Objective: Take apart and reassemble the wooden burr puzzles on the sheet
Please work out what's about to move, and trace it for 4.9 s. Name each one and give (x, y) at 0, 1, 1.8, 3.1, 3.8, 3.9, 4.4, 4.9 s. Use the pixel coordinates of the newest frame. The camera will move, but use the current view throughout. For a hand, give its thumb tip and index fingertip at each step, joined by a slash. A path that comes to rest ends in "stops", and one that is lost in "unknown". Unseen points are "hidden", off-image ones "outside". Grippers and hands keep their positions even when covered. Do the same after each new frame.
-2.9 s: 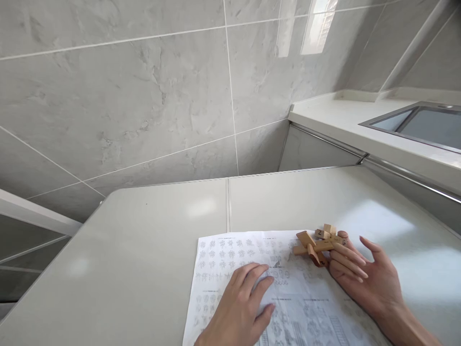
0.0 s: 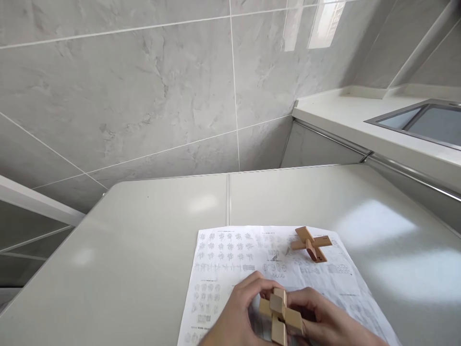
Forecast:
light wooden notched puzzle block: (279, 325) (279, 326) (277, 313) (270, 289) stops
light wooden C-shaped puzzle block: (281, 313) (280, 313) (272, 301) (261, 306) (260, 307) stops
left hand: outside/(288, 300) outside/(285, 295) (301, 344)/(272, 286) (296, 340)/(274, 288) outside/(275, 286) outside/(276, 285) (293, 329)/(278, 298) (295, 337)/(277, 294)
right hand: (277, 331)/(291, 340) (273, 319)/(297, 337) (283, 305)/(275, 300) (282, 305)/(274, 299) (288, 307)/(275, 298) (286, 306)/(275, 297) (283, 309)/(272, 301) (283, 305)/(273, 303)

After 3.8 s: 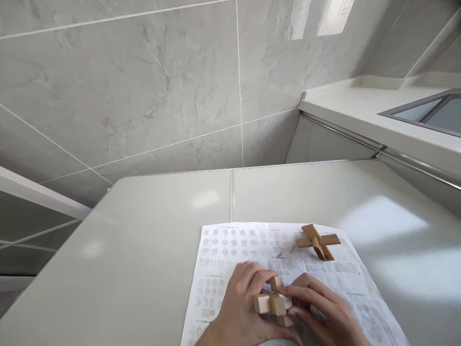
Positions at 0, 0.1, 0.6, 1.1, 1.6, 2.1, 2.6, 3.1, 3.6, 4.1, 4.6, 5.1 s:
light wooden notched puzzle block: (278, 286) (278, 287) (277, 285) (277, 284) (277, 286) (279, 287) (276, 292) (260, 273) hidden hidden hidden hidden
light wooden C-shaped puzzle block: (264, 304) (264, 304) (267, 306) (266, 306) (268, 312) (273, 303) (276, 292) (275, 284) (274, 282) (272, 283) (276, 285) (270, 269)
light wooden notched puzzle block: (278, 305) (278, 305) (281, 305) (280, 306) (282, 312) (280, 305) (284, 289) (286, 279) (285, 276) (287, 277) (286, 288) (278, 311)
left hand: outside/(280, 283) (307, 345)/(281, 281) (297, 325)/(283, 294) (299, 332)/(281, 290) (300, 321)/(283, 285) (313, 345)/(282, 280) (291, 313)/(278, 279) (263, 288)/(260, 255) (274, 290)/(274, 286) (277, 291)/(282, 295) (274, 290)/(278, 291) (267, 278)/(263, 281)
right hand: (294, 304)/(281, 296) (292, 304)/(280, 295) (288, 305)/(276, 298) (288, 302)/(278, 300) (288, 302)/(278, 301) (289, 304)/(284, 303) (293, 294)/(286, 296) (294, 286)/(285, 282) (294, 283)/(285, 281) (296, 286)/(288, 297) (293, 296)/(291, 318) (287, 320)/(283, 328)

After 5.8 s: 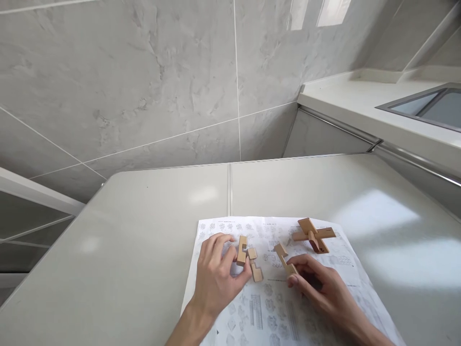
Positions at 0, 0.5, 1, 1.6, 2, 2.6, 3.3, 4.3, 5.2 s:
light wooden notched puzzle block: (255, 265) (255, 265) (268, 271) (269, 274) (268, 274) (263, 274) (208, 233) stops
light wooden C-shaped puzzle block: (241, 250) (251, 262) (259, 270) (261, 275) (260, 277) (255, 278) (202, 237) (202, 225) (201, 225)
light wooden notched puzzle block: (285, 261) (284, 267) (281, 270) (278, 272) (277, 272) (271, 272) (214, 229) (211, 236) (212, 235)
brown notched wooden slat: (313, 240) (313, 240) (313, 240) (313, 240) (313, 240) (313, 240) (313, 240) (312, 238) (290, 307)
brown notched wooden slat with logo: (323, 234) (323, 234) (323, 234) (323, 234) (323, 234) (323, 234) (323, 234) (323, 234) (287, 305)
brown wooden slat with oval slot: (308, 228) (308, 228) (308, 228) (308, 228) (308, 228) (308, 228) (308, 228) (309, 229) (290, 308)
left hand: (240, 255)/(237, 265) (252, 271)/(243, 282) (260, 291)/(251, 295) (272, 295)/(261, 290) (274, 299)/(273, 261) (271, 292)/(270, 257) (219, 235)/(204, 219) (219, 234)/(198, 212) outside/(287, 265)
right hand: (287, 272)/(288, 272) (284, 280)/(290, 283) (281, 287)/(284, 282) (279, 287)/(279, 282) (280, 287)/(274, 281) (283, 286)/(270, 276) (286, 283)/(274, 279) (310, 235)/(292, 247) (295, 323)/outside

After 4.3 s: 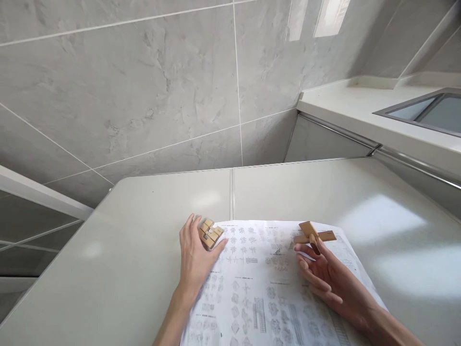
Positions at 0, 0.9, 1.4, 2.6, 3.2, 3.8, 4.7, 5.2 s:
brown notched wooden slat: (313, 240) (292, 307) (281, 289) (277, 285) (283, 286) (286, 296) (234, 248) (233, 247)
brown notched wooden slat with logo: (324, 236) (289, 304) (276, 288) (272, 283) (274, 284) (275, 272) (279, 254) (278, 258)
brown wooden slat with oval slot: (310, 232) (292, 307) (281, 290) (277, 286) (282, 290) (282, 274) (287, 259) (286, 264)
left hand: (223, 237)/(203, 216) outside/(289, 267) (304, 345)/(278, 259) (303, 336)/(275, 258) (304, 341)/(280, 259) (295, 318)/(293, 295) (238, 248)/(240, 240) (238, 248)/(241, 245)
right hand: (311, 238)/(294, 250) (297, 321)/outside (290, 287)/(288, 302) (286, 278)/(285, 288) (289, 280)/(290, 291) (292, 273)/(294, 284) (298, 257)/(297, 270) (296, 261)/(296, 274)

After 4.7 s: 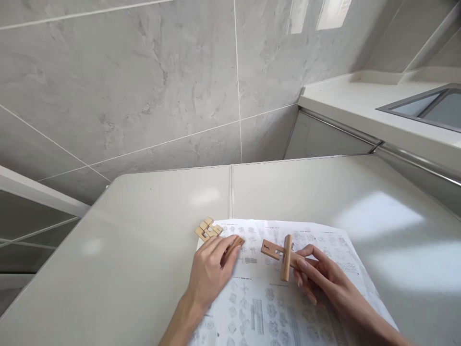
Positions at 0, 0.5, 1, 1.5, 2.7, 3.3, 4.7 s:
brown notched wooden slat with logo: (279, 253) (277, 257) (276, 261) (278, 277) (278, 277) (282, 281) (266, 261)
brown wooden slat with oval slot: (287, 258) (285, 263) (284, 266) (283, 280) (299, 287) (306, 293) (306, 273)
left hand: (237, 246)/(239, 239) (237, 246)/(240, 243) (233, 244)/(235, 241) (266, 266)/(271, 270) (265, 263)/(268, 267) (271, 267)/(274, 274) (260, 259)/(262, 260)
right hand: (298, 256)/(297, 268) (296, 260)/(295, 272) (296, 262)/(296, 275) (295, 274)/(294, 285) (300, 282)/(292, 285) (306, 273)/(293, 274) (302, 257)/(295, 247)

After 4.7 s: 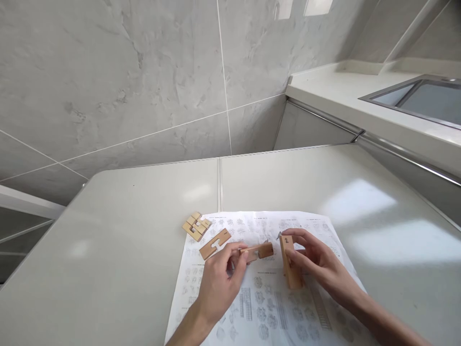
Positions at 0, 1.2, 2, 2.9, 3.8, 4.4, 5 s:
brown notched wooden slat with logo: (254, 253) (261, 262) (224, 250) hidden (208, 254) stops
brown wooden slat with oval slot: (291, 261) (282, 271) (239, 256) hidden (216, 262) stops
left hand: (247, 252)/(249, 252) (259, 277)/(267, 264) (238, 257)/(250, 241) (231, 247)/(240, 239) (171, 210)/(175, 211) (171, 213)/(175, 215) (174, 213)/(177, 215)
right hand: (287, 246)/(281, 237) (282, 255)/(275, 253) (280, 274)/(261, 262) (280, 274)/(262, 264) (281, 272)/(262, 265) (275, 259)/(270, 268) (276, 256)/(276, 266)

